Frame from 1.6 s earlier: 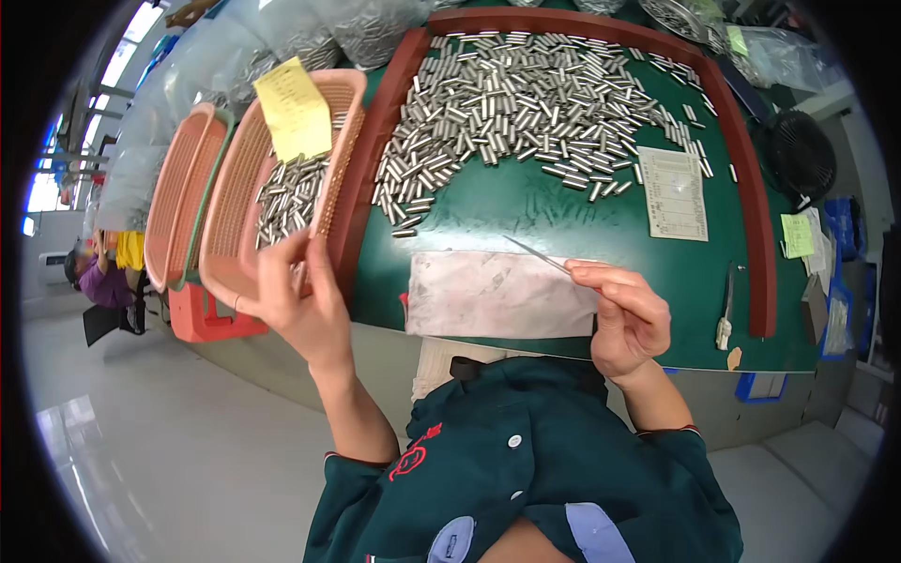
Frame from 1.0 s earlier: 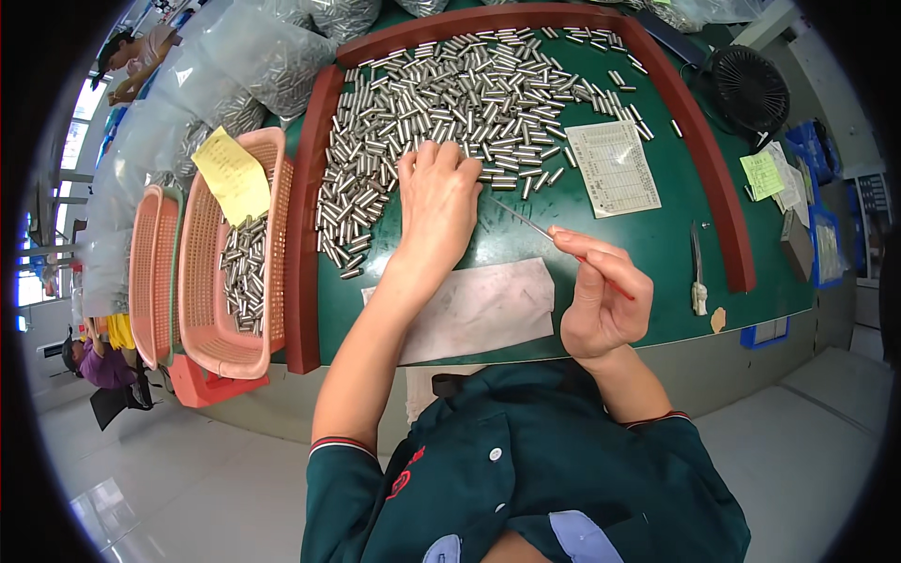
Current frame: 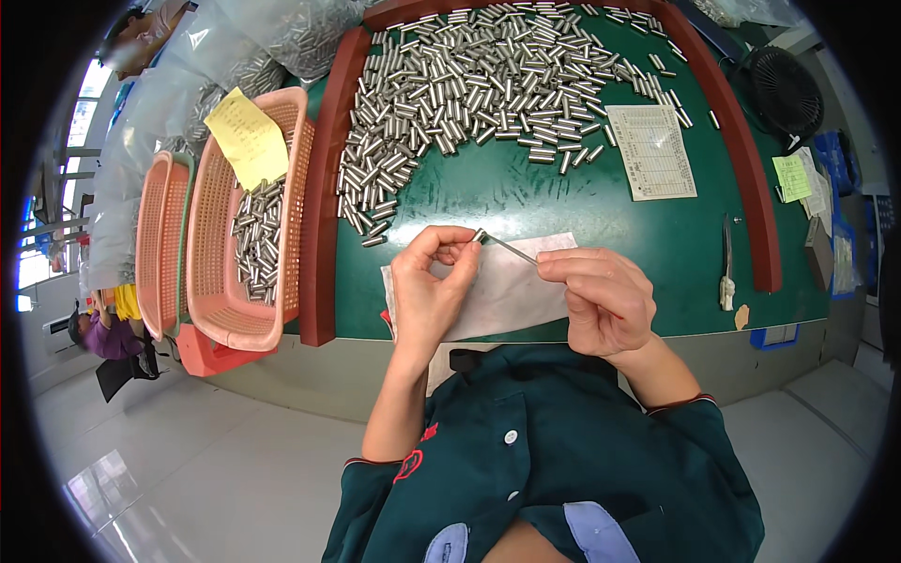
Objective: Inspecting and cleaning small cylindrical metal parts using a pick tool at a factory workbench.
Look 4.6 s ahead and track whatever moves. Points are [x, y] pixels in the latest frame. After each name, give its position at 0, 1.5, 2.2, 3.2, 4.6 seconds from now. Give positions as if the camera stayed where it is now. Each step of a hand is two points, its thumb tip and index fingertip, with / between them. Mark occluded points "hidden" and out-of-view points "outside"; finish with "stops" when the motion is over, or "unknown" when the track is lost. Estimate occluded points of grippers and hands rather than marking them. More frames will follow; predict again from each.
thin metal pick tool with red handle: [536, 263] [531, 274] [541, 268] [539, 275] [525, 294]
small steel cylindrical part: [477, 238] [473, 234] [447, 226] [471, 239] [465, 231]
left hand: [471, 247]/[467, 236] [465, 244]/[460, 233] [444, 235]/[437, 220] [455, 241]/[466, 237] [454, 238]/[455, 228]
right hand: [562, 282]/[573, 276] [538, 303]/[547, 291] [540, 305]/[553, 293] [560, 298]/[566, 291] [521, 327]/[534, 310]

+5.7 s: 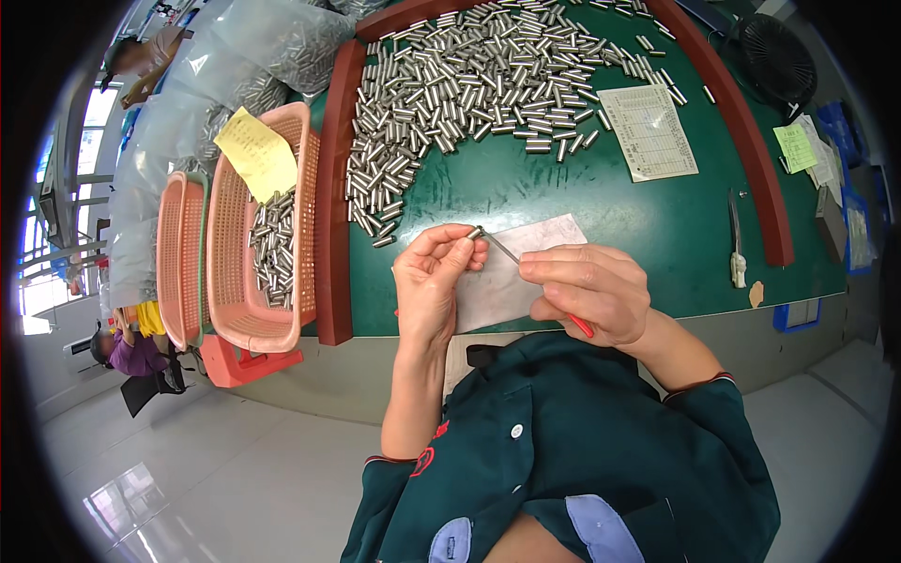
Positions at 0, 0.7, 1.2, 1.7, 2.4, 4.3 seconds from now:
thin metal pick tool with red handle: [531, 273] [563, 248] [557, 239] [552, 247] [550, 248] [554, 239]
left hand: [463, 240]/[466, 229] [444, 231]/[456, 225] [447, 234]/[460, 228] unknown
right hand: [531, 296]/[546, 288] [571, 277]/[583, 256] [565, 247]/[578, 233] [581, 262]/[585, 247] [578, 261]/[582, 247] [575, 242]/[585, 234]

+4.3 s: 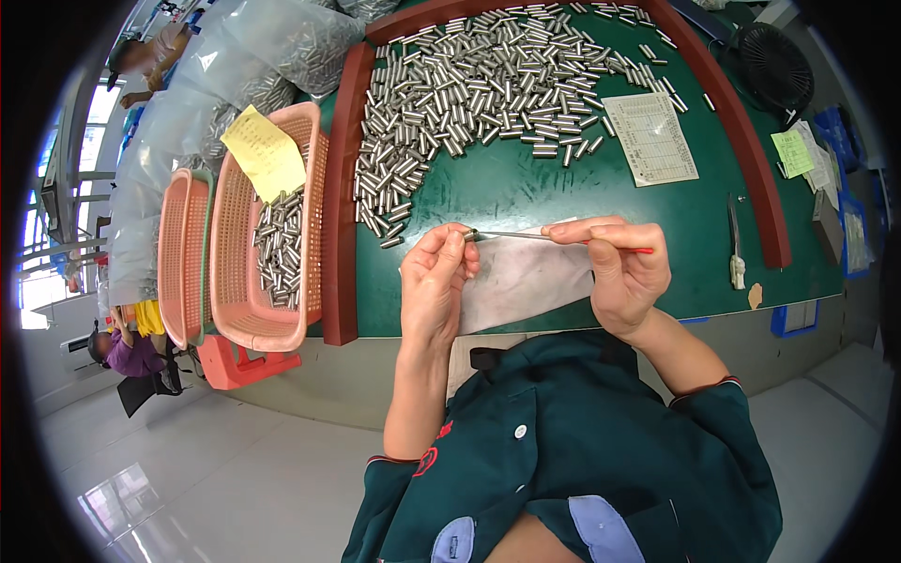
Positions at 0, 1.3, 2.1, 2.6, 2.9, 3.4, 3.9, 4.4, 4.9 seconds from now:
thin metal pick tool with red handle: [563, 239] [548, 258] [545, 259] [543, 260] [531, 262] [548, 280] [548, 272] [552, 300] [567, 223]
right hand: [583, 243]/[593, 235] [569, 277]/[573, 265] unknown

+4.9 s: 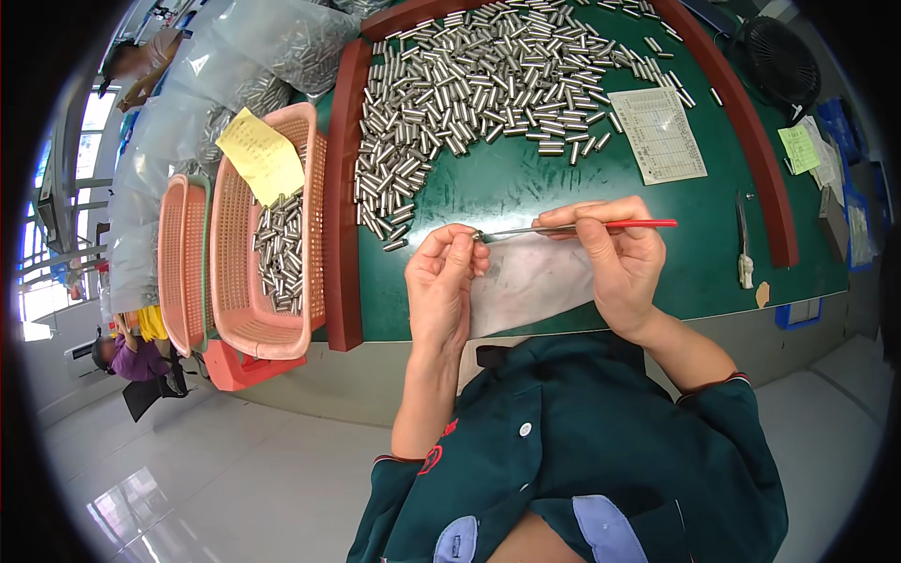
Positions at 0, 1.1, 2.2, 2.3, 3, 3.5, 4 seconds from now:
thin metal pick tool with red handle: [577, 227] [559, 270] [541, 288] [543, 286] [537, 277] [527, 278] [562, 268]
left hand: [458, 234]/[467, 229] [459, 235]/[468, 231] [443, 220]/[467, 241] [444, 220]/[468, 240] [475, 238]/[477, 233] stops
right hand: [580, 219]/[577, 216] [547, 272]/[549, 265] [529, 285]/[529, 282] [529, 284]/[529, 281] [519, 295]/[516, 275] [527, 289]/[525, 288] [540, 271]/[551, 262]

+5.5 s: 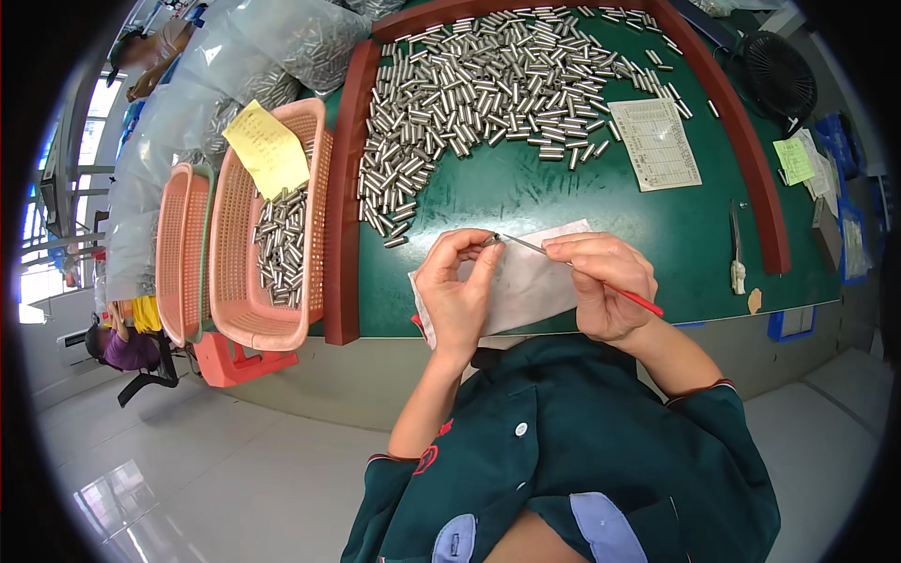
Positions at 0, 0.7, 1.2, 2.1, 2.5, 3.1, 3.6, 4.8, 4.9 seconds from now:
thin metal pick tool with red handle: [579, 269] [604, 231] [573, 246] [573, 252] [580, 254] [582, 224] [579, 231] [550, 276] [549, 287]
right hand: [570, 262]/[575, 256] [600, 228]/[605, 217] [559, 243]/[561, 237] [548, 248]/[557, 242] [553, 249]/[563, 247] [573, 219]/[570, 214] [569, 223]/[566, 220] [541, 269]/[541, 267] [539, 277]/[540, 276]

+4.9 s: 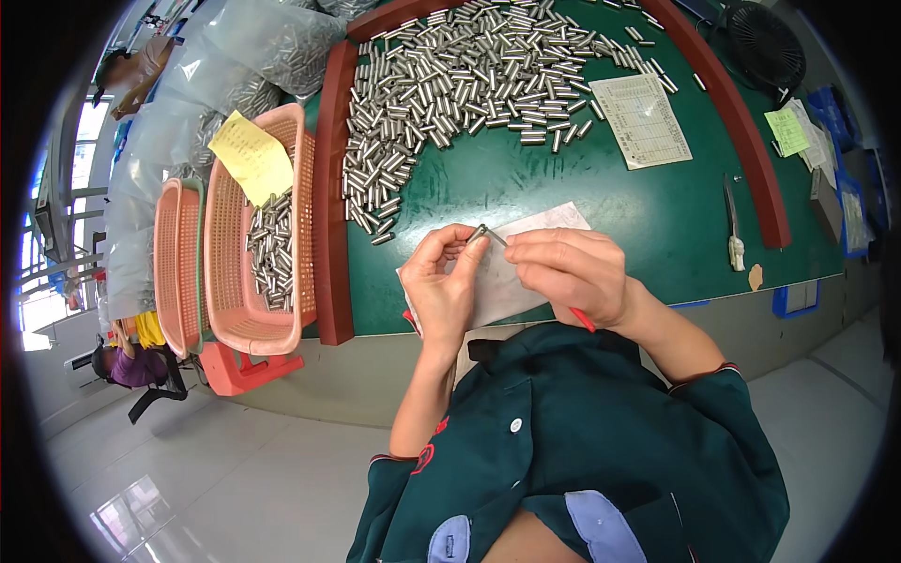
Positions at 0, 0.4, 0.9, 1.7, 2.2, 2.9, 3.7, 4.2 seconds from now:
thin metal pick tool with red handle: [536, 273] [567, 251] [567, 213] [615, 197] [568, 238] [573, 232] [569, 227] [585, 236]
left hand: [478, 241]/[469, 232] [479, 242]/[469, 235] [477, 245]/[467, 231] [474, 245]/[465, 231] [473, 244]/[468, 227] [455, 232]/[469, 220] [472, 238]/[483, 230] [474, 239]/[484, 233]
right hand: [526, 263]/[526, 262] [546, 249]/[554, 245] [559, 203]/[556, 199] [609, 191]/[610, 180] [546, 234]/[553, 228] [551, 228]/[559, 223] [546, 224]/[550, 219] [564, 237]/[571, 231]

